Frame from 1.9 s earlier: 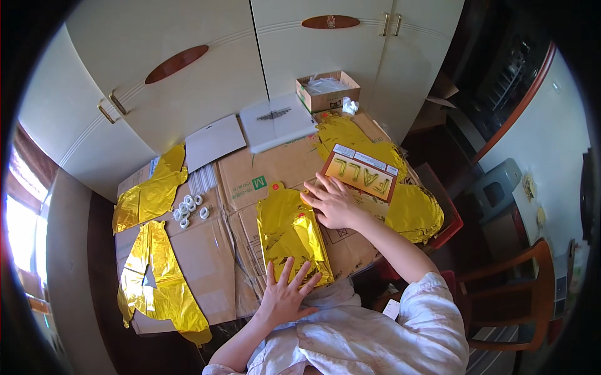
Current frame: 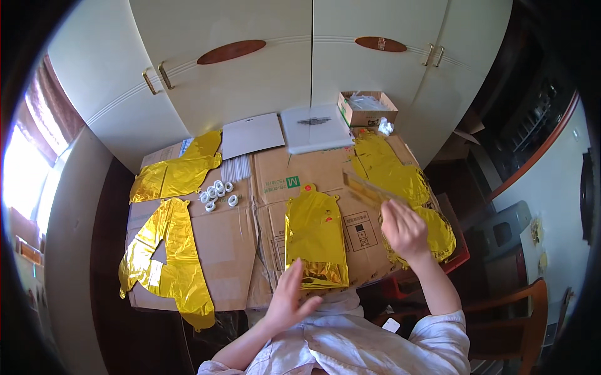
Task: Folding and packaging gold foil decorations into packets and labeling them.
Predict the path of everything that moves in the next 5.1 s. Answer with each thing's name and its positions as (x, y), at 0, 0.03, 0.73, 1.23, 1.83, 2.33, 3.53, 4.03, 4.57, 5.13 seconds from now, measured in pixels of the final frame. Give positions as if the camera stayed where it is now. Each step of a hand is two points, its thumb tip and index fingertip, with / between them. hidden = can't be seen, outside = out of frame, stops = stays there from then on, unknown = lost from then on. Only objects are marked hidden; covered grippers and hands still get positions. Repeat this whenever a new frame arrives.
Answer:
printed FALL packaging card: (372, 193) (367, 199) (322, 303) (317, 283) (318, 271) (319, 270) (316, 257) stops
folded gold foil balloon bundle: (315, 239) (315, 239) (315, 239) (315, 239) (315, 239) (313, 208) (300, 201) (296, 216) (301, 201) (302, 200)
left hand: (322, 302)/(301, 261) (310, 294)/(296, 258) (280, 313)/(280, 291) (288, 290)/(281, 267) (310, 283)/(310, 258) (323, 297)/(323, 263) (319, 296)/(318, 249) stops
right hand: (388, 213)/(387, 203) (383, 226)/(382, 216) (356, 312)/(359, 296) (354, 291)/(351, 280) (348, 281)/(349, 266) (333, 222)/(340, 203) (313, 189)/(319, 186) (320, 218)/(317, 217) (322, 203)/(321, 199) (321, 215)/(319, 200)

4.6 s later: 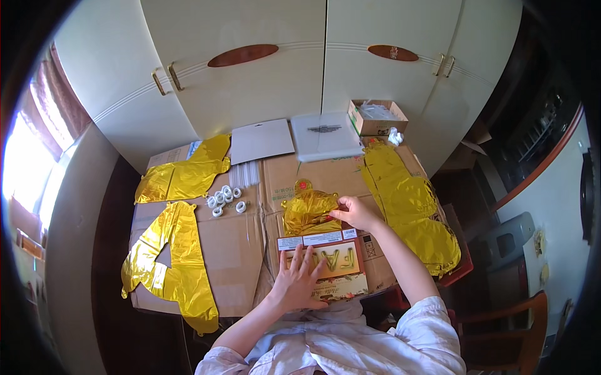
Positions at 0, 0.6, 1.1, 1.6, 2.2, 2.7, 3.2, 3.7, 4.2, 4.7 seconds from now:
printed FALL packaging card: (323, 267) (324, 268) (327, 274) (325, 267) (324, 268) (331, 279) (331, 278) (327, 267) (330, 273) (333, 278)
folded gold foil balloon bundle: (311, 213) (312, 212) (318, 251) (314, 217) (311, 229) (314, 254) (314, 253) (314, 217) (314, 220) (318, 254)
right hand: (330, 213)/(328, 208) (328, 225)/(326, 209) (340, 239)/(334, 233) (332, 223)/(343, 224) (331, 241)/(325, 229) (337, 254)/(324, 248) (335, 249)/(323, 243) (330, 214)/(327, 206) (327, 217)/(326, 208) (336, 250)/(328, 242)

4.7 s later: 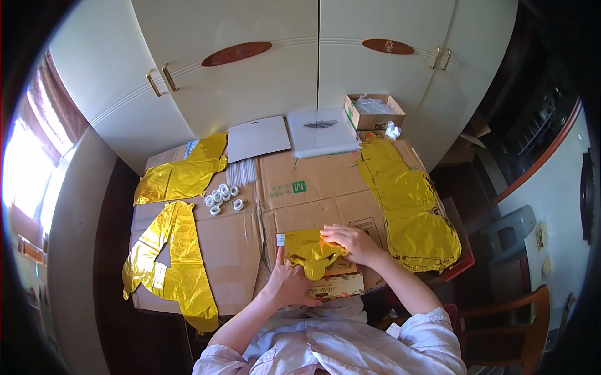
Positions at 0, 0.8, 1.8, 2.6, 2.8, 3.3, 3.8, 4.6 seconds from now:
printed FALL packaging card: (330, 275) (331, 276) (322, 283) (322, 283) (322, 283) (322, 283) (321, 283) (428, 222)
folded gold foil balloon bundle: (313, 250) (312, 254) (322, 252) (312, 254) (313, 254) (320, 260) stops
right hand: (334, 245)/(325, 238) (336, 256)/(326, 249) (330, 249)/(323, 231) (326, 252)/(326, 230) (326, 253)/(327, 229) (334, 267)/(350, 232) (347, 299)/(342, 280) (454, 255)/(451, 250)

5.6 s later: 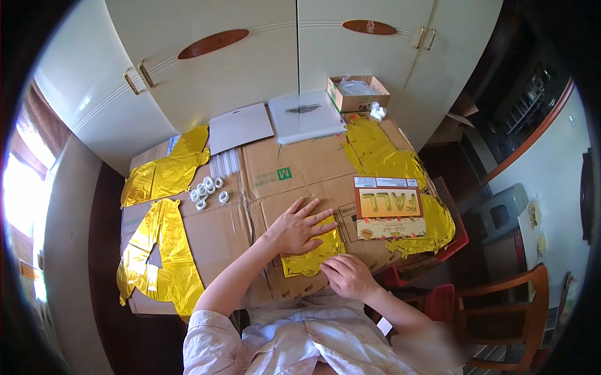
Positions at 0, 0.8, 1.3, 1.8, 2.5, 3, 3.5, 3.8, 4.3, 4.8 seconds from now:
right hand: (330, 276)/(324, 266) (330, 277)/(324, 266) (330, 251)/(327, 238) (329, 251)/(328, 238) (329, 252)/(328, 238) (330, 251)/(328, 237) (321, 280)/(321, 265) (315, 276)/(317, 255) (312, 270)/(313, 254) (308, 261)/(312, 244)

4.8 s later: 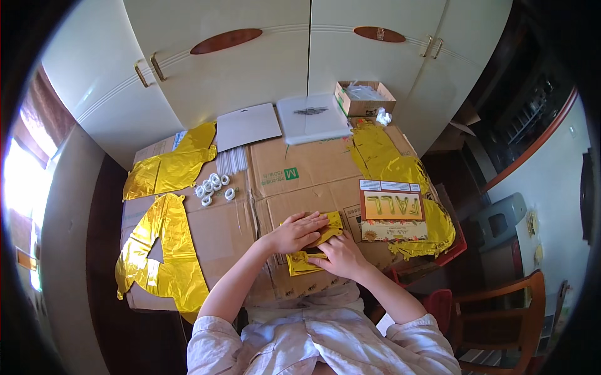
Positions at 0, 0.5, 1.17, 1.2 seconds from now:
right hand: (312, 260)/(316, 244) (320, 257)/(318, 254) (321, 247)/(319, 244) (320, 246)/(320, 244)

